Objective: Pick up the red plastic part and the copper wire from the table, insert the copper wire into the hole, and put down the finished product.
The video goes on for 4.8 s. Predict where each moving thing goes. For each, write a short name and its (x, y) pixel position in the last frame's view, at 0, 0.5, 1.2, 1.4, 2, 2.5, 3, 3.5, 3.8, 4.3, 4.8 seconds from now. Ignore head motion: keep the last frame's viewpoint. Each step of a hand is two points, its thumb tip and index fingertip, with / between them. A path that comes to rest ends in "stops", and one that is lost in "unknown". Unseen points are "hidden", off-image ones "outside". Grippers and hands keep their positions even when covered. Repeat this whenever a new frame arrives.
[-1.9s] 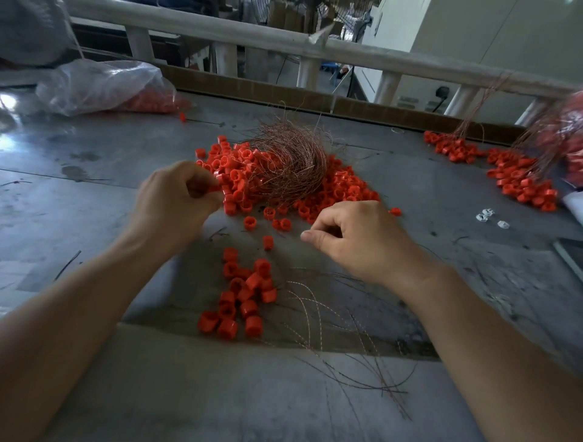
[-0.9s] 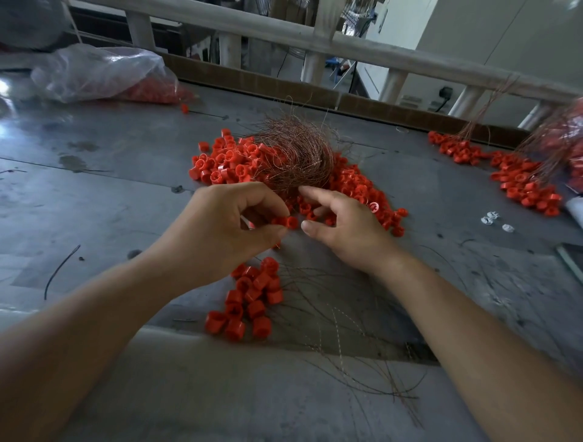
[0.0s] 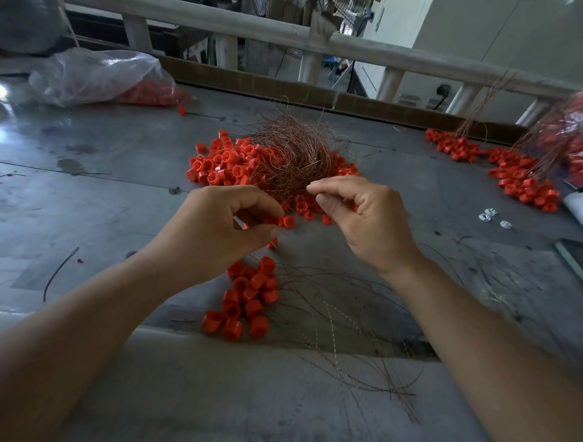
red plastic cap: hidden (266, 207) (270, 212) (275, 212) (270, 201) (280, 207) (284, 204) (283, 204) (282, 205) (286, 208) (287, 215)
thin copper wire: (314, 193) (351, 167) (306, 202) (318, 194) (310, 199) (301, 211) (303, 209) (303, 209) (303, 209) (300, 215) (317, 250)
left hand: (280, 231)/(293, 215) (277, 230)/(283, 200) (280, 232)/(291, 204) (281, 238)/(292, 200) (267, 219)/(291, 191) (275, 233)/(302, 201) (271, 222)/(302, 192) (269, 220)/(300, 187) (270, 221)/(299, 187) (273, 226)/(301, 200) (272, 233)/(301, 206)
right hand: (316, 192)/(305, 182) (352, 165)/(341, 140) (308, 203)/(303, 204) (316, 194)/(317, 198) (304, 197)/(313, 204) (298, 208)/(306, 213) (299, 207)/(307, 214) (299, 206)/(309, 212) (299, 207)/(309, 213) (289, 217)/(295, 222) (354, 192)/(354, 196)

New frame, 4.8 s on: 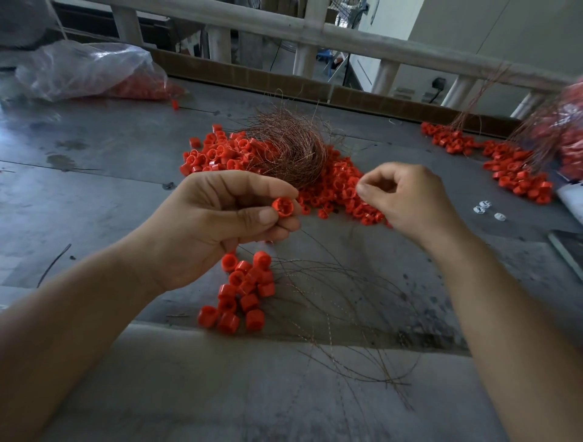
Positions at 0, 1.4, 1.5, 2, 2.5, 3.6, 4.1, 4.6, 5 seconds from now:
red plastic cap: (283, 207) (289, 215) (290, 215) (293, 214) (288, 213) (281, 212) (283, 214) (285, 214) (288, 228)
thin copper wire: (314, 242) (321, 249) (322, 249) (324, 250) (316, 251) (305, 254) (308, 257) (309, 262) (312, 272)
small red plastic insert: hidden (358, 219) (359, 217) (361, 201) (318, 204) (288, 211) (288, 214) (289, 214) (291, 227)
left hand: (269, 225)/(297, 197) (279, 233)/(305, 204) (280, 232)/(304, 203) (292, 248)/(309, 205) (281, 228)/(302, 210) (280, 227)/(294, 209) (281, 230)/(297, 209) (277, 229)/(298, 210) (280, 240)/(293, 213)
right hand: (351, 185)/(350, 189) (349, 228)/(357, 217) (351, 222)/(357, 213) (358, 192)/(350, 190) (316, 202)/(306, 197) (283, 219)/(277, 197) (284, 221)/(281, 198) (281, 219)/(283, 197) (281, 235)/(273, 188)

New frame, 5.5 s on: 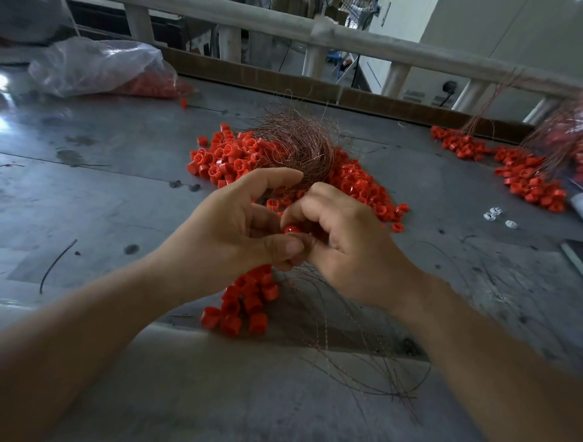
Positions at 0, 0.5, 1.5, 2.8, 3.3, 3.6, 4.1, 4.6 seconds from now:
red plastic cap: (292, 231) (294, 219) hidden (259, 267) (259, 267) (259, 267) (259, 267) hidden
red plastic cap: hidden hidden hidden hidden (230, 193) (251, 196) (254, 195) (275, 198)
left hand: (304, 251)/(308, 179) (315, 243)/(311, 167) (321, 242)/(312, 166) (229, 196)/(238, 184) (227, 194)/(235, 181) (249, 193)/(253, 187) (256, 197)/(264, 191) (275, 215)/(288, 189)
right hand: (285, 236)/(279, 228) (282, 228)/(277, 218) (286, 220)/(283, 223) (284, 236)/(288, 241) (294, 232)/(299, 237) (315, 206)/(316, 183) (301, 209)/(305, 167) (325, 175)/(328, 171)

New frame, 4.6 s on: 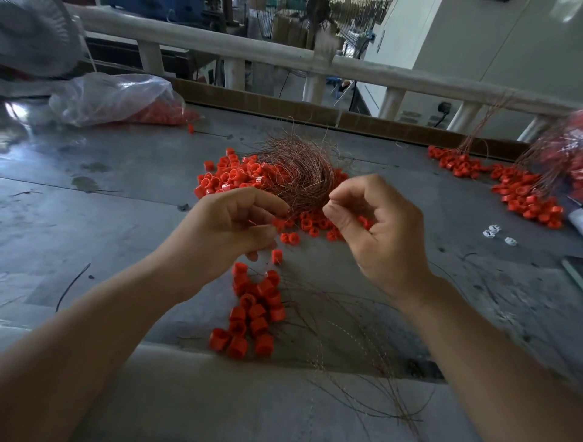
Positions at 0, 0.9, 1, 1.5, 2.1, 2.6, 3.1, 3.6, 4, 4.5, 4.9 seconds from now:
red plastic cap: (278, 223) (281, 220) (282, 223) (283, 219) (287, 217) (289, 217) (284, 217) (291, 227) (287, 225) (288, 229) (292, 234)
thin copper wire: (327, 201) (304, 215) (303, 220) (298, 227) (303, 225) (306, 225) (305, 226) (306, 239) (325, 259) (325, 260) (334, 275)
small red plastic insert: hidden hidden hidden hidden hidden hidden hidden hidden hidden (369, 218) (332, 227)
left hand: (278, 239)/(291, 215) (278, 245)/(296, 212) (287, 251)/(297, 220) (292, 263)/(295, 220) (280, 237)/(298, 212) (269, 232)/(299, 208) (270, 234)/(298, 206) (277, 241)/(303, 219) (275, 242)/(299, 219) (276, 245)/(298, 222) (283, 249)/(303, 227)
right hand: (325, 201)/(328, 198) (312, 214)/(304, 211) (309, 217)/(306, 219) (299, 225)/(303, 231) (304, 225)/(309, 234) (309, 224)/(313, 233) (308, 227)/(306, 236) (282, 248)/(282, 249) (360, 220)/(366, 228) (364, 215)/(366, 217) (334, 235)/(325, 220)

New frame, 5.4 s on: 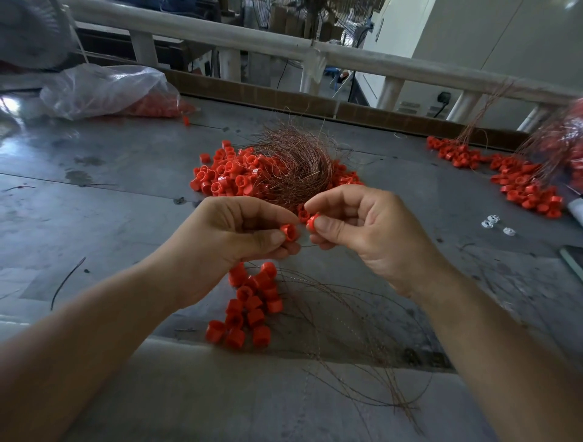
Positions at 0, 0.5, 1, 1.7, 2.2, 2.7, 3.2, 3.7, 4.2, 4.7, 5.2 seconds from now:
red plastic cap: (289, 232) (286, 232) (285, 230) (281, 229) (282, 231) (283, 237) (286, 233) (290, 240) (279, 233) (269, 226) (259, 220)
thin copper wire: (323, 269) (317, 272) (318, 271) hidden hidden hidden hidden hidden hidden hidden (295, 225)
small red plastic insert: (312, 223) (298, 229) (299, 227) (288, 228) (287, 230) (287, 236) (291, 232) hidden hidden hidden hidden
left hand: (281, 245)/(306, 224) (281, 244)/(302, 225) (279, 244)/(296, 229) (276, 242)/(295, 222) (277, 242)/(297, 226) (282, 249)/(297, 232) (280, 247)/(303, 226) (286, 243)/(304, 220) (311, 256)/(310, 191) (291, 236)/(298, 193) (256, 218)/(276, 177)
right hand: (307, 225)/(301, 212) (288, 235)/(289, 221) (294, 225)/(288, 220) (277, 243)/(280, 222) (276, 244)/(279, 221) (282, 244)/(283, 221) (280, 239)/(284, 218) (274, 245)/(267, 232) (282, 253)/(277, 253) (260, 262)/(267, 231) (297, 225)/(292, 227)

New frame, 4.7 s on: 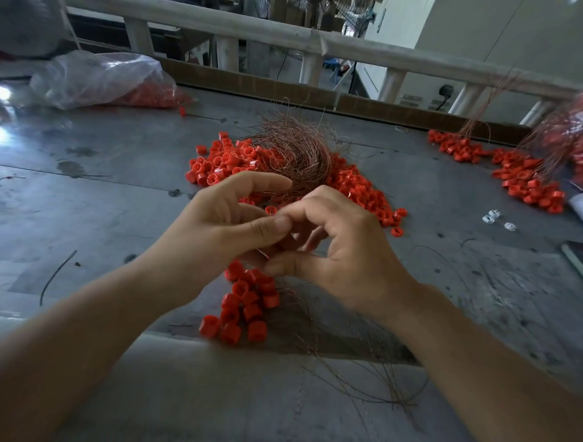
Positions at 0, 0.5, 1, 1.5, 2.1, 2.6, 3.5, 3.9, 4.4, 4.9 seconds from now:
red plastic cap: (268, 221) (257, 214) (259, 276) (267, 312) (262, 304) stops
thin copper wire: hidden (295, 219) (295, 267) (297, 299) hidden hidden hidden hidden hidden hidden
red plastic cap: hidden (253, 228) (253, 228) (251, 230) (261, 223) (263, 225) (287, 230) (294, 236) (284, 215) (284, 212)
thin copper wire: hidden hidden hidden hidden hidden hidden (322, 191) (316, 186) (369, 156) (306, 198)
left hand: (291, 232)/(298, 186) (254, 212)/(275, 170) (240, 209)/(254, 197) (254, 233)/(256, 222) (267, 226)/(273, 222) (270, 229)/(274, 223) (308, 240)/(311, 226) (299, 244)/(315, 224) (295, 230)/(300, 202) (292, 239)/(300, 199)
right hand: (258, 258)/(265, 225) (297, 219)/(292, 222) (291, 254)/(292, 267) (278, 279)/(302, 289) (301, 221)/(302, 184) (299, 215)/(303, 173) (328, 179)/(331, 177) (295, 194)/(322, 147) (346, 162)/(351, 156) (315, 189)/(310, 186)

